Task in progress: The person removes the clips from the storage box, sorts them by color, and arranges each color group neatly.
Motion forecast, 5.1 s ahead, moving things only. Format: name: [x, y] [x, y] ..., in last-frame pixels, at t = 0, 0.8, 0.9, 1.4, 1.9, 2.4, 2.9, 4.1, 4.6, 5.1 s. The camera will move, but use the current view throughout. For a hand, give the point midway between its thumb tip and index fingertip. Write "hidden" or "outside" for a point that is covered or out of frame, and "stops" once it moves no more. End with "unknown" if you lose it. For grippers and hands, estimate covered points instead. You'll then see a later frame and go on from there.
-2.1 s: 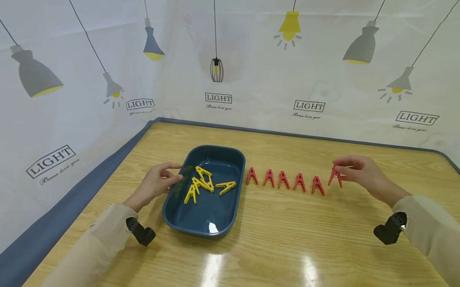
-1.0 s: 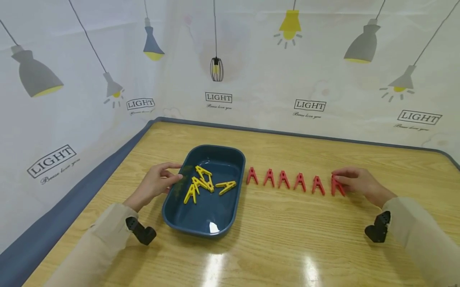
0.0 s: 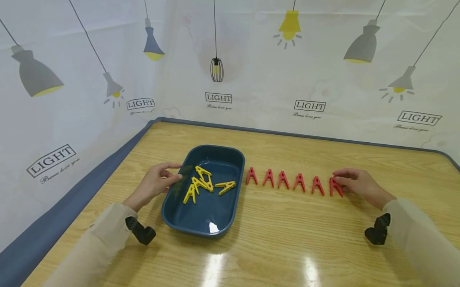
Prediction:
right hand: [330, 174] [331, 180] [331, 180] [336, 174] [302, 169] [262, 165] [232, 163] [205, 178] [206, 180] [206, 182]

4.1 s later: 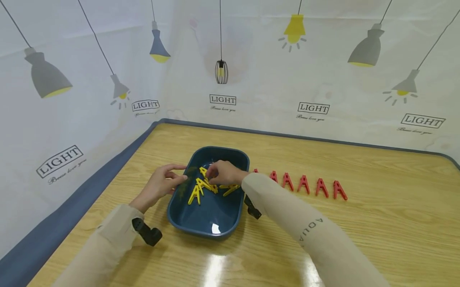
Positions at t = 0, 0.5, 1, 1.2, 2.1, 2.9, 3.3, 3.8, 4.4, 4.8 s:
yellow plastic clip: [212, 185] [213, 185] [212, 188] [211, 190] [211, 195] [211, 196] [213, 197] [213, 199] [212, 193] [219, 179]
right hand: [210, 179] [211, 181] [211, 183] [211, 184] [211, 186] [209, 190] [211, 192] [211, 197] [209, 190] [216, 177]

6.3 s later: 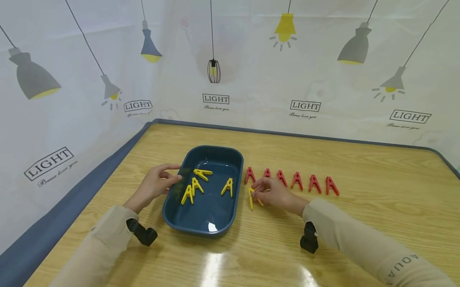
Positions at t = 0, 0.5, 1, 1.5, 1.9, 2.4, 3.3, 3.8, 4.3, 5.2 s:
right hand: [251, 190] [252, 192] [252, 194] [253, 195] [255, 196] [253, 198] [251, 195] [253, 185] [224, 174] [201, 164]

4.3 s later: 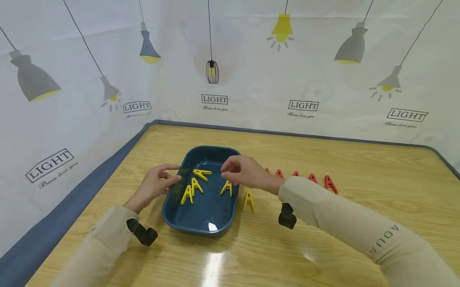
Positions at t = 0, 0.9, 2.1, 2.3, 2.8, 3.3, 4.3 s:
yellow plastic clip: [201, 173] [201, 173] [202, 175] [201, 176] [201, 177] [204, 180] [206, 183]
right hand: [223, 173] [200, 165] [205, 172] [205, 172] [203, 172] [203, 175] [206, 179]

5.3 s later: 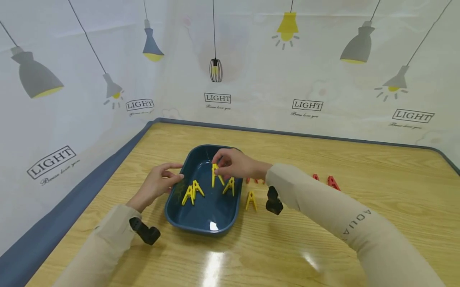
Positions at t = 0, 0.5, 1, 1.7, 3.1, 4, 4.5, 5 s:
yellow plastic clip: [216, 174] [244, 167] [267, 187] [270, 199] [269, 200] [267, 203] stops
right hand: [216, 167] [243, 162] [264, 179] [268, 190] [269, 190] [224, 170] [196, 158] [190, 164]

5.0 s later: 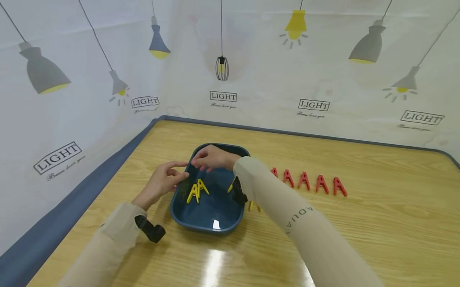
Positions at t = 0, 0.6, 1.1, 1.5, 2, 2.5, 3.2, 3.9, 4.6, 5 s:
yellow plastic clip: [201, 186] [201, 186] [202, 187] [202, 186] [202, 186] [203, 178] [211, 173] [255, 168] [284, 189] [291, 196]
right hand: [195, 162] [199, 177] [201, 182] [202, 182] [202, 180] [202, 172] [210, 165] [253, 160] [281, 179] [288, 186]

